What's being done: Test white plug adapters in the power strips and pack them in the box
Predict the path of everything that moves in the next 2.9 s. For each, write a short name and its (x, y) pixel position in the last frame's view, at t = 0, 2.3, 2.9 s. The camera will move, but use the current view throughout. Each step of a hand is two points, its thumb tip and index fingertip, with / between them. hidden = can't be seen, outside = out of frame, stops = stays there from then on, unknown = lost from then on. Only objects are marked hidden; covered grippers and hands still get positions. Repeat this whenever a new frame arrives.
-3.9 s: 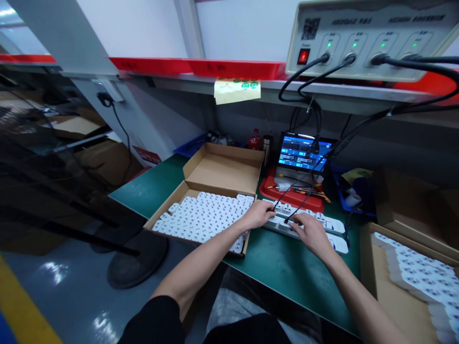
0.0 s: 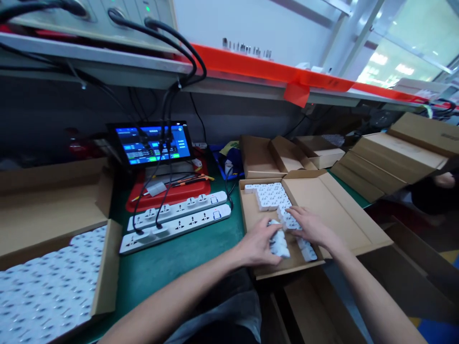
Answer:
block of eight white plug adapters: (280, 239) hidden (170, 266)
right hand: (295, 230)/(285, 212) (225, 206)/(227, 187) (169, 291)/(197, 228)

